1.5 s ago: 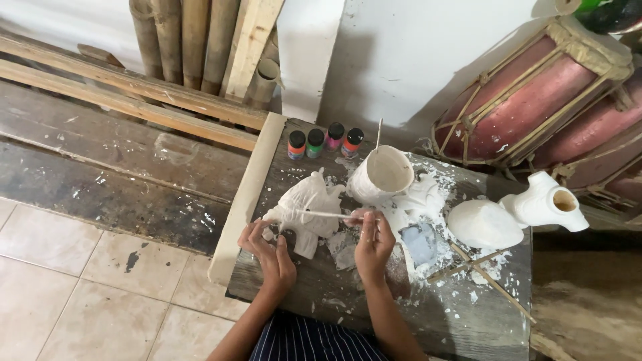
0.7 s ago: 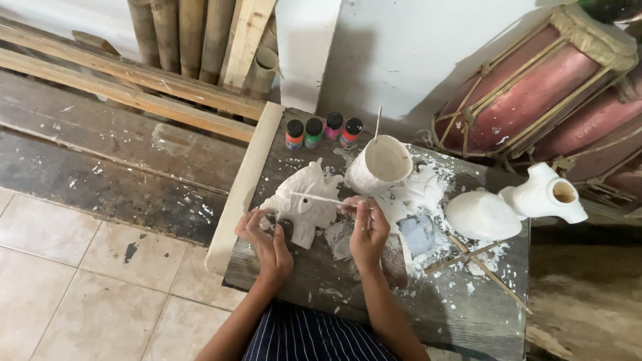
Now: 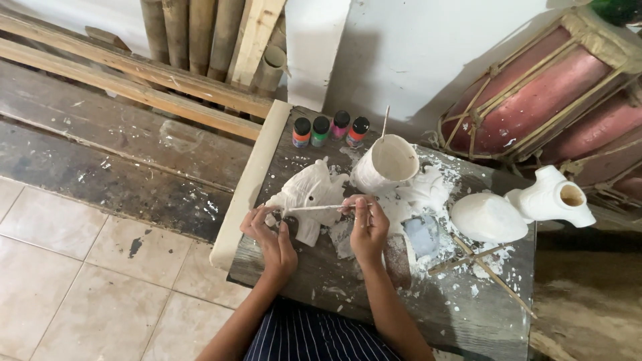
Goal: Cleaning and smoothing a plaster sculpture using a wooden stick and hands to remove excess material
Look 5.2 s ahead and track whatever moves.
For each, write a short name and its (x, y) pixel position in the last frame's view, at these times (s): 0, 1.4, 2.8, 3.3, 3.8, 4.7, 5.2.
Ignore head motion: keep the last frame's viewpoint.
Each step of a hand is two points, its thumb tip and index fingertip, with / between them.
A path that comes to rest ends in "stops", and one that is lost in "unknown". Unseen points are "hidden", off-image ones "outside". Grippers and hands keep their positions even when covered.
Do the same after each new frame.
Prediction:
thin white plaster-coated stick: (325, 208) (310, 213) (312, 214) (316, 220) (321, 214) (325, 218) (342, 195)
right hand: (361, 199)/(347, 203) (332, 230)/(321, 225) (345, 233)/(332, 228) (346, 240)/(335, 233) (346, 234)/(335, 228) (358, 228)/(342, 226) (374, 208)/(360, 206)

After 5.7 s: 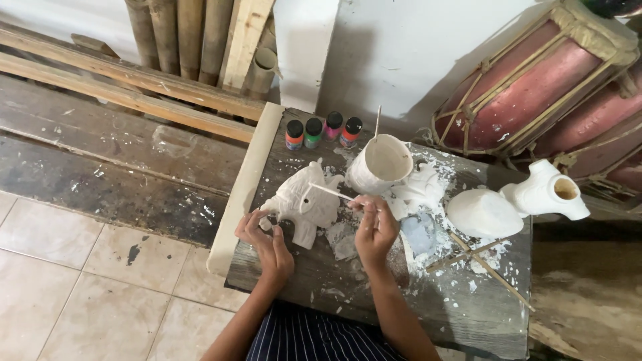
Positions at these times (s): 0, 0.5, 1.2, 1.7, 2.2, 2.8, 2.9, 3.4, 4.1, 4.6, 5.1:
thin white plaster-coated stick: (339, 195) (337, 201) (332, 213) (335, 198) (328, 215) (325, 216) (346, 204) (404, 164) (414, 162) (356, 213) (355, 216)
left hand: (276, 228)/(267, 215) (277, 227)/(267, 214) (277, 226)/(268, 212) (276, 226)/(266, 212) (278, 227)/(269, 213) (277, 227)/(269, 213) (276, 227)/(269, 214) (307, 229)/(276, 216) (310, 230)/(279, 214) (296, 227)/(274, 214) (295, 226)/(274, 214)
right hand: (371, 205)/(358, 205) (368, 210)/(353, 210) (371, 212)/(355, 213) (373, 209)/(357, 209) (368, 211)/(351, 214) (368, 214)/(352, 216) (396, 215)/(380, 210) (407, 161)/(404, 164) (439, 166)/(422, 165) (393, 216)/(378, 217) (390, 222)/(373, 222)

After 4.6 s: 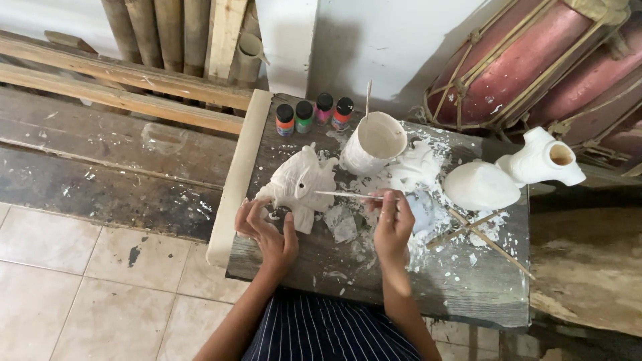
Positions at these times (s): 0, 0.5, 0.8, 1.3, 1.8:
thin white plaster-coated stick: (352, 196) (351, 199) (349, 200) (350, 211) (358, 205)
right hand: (390, 196)/(375, 198) (387, 202)/(369, 203) (388, 201)/(370, 203) (389, 208)/(372, 211) (396, 206)/(379, 206)

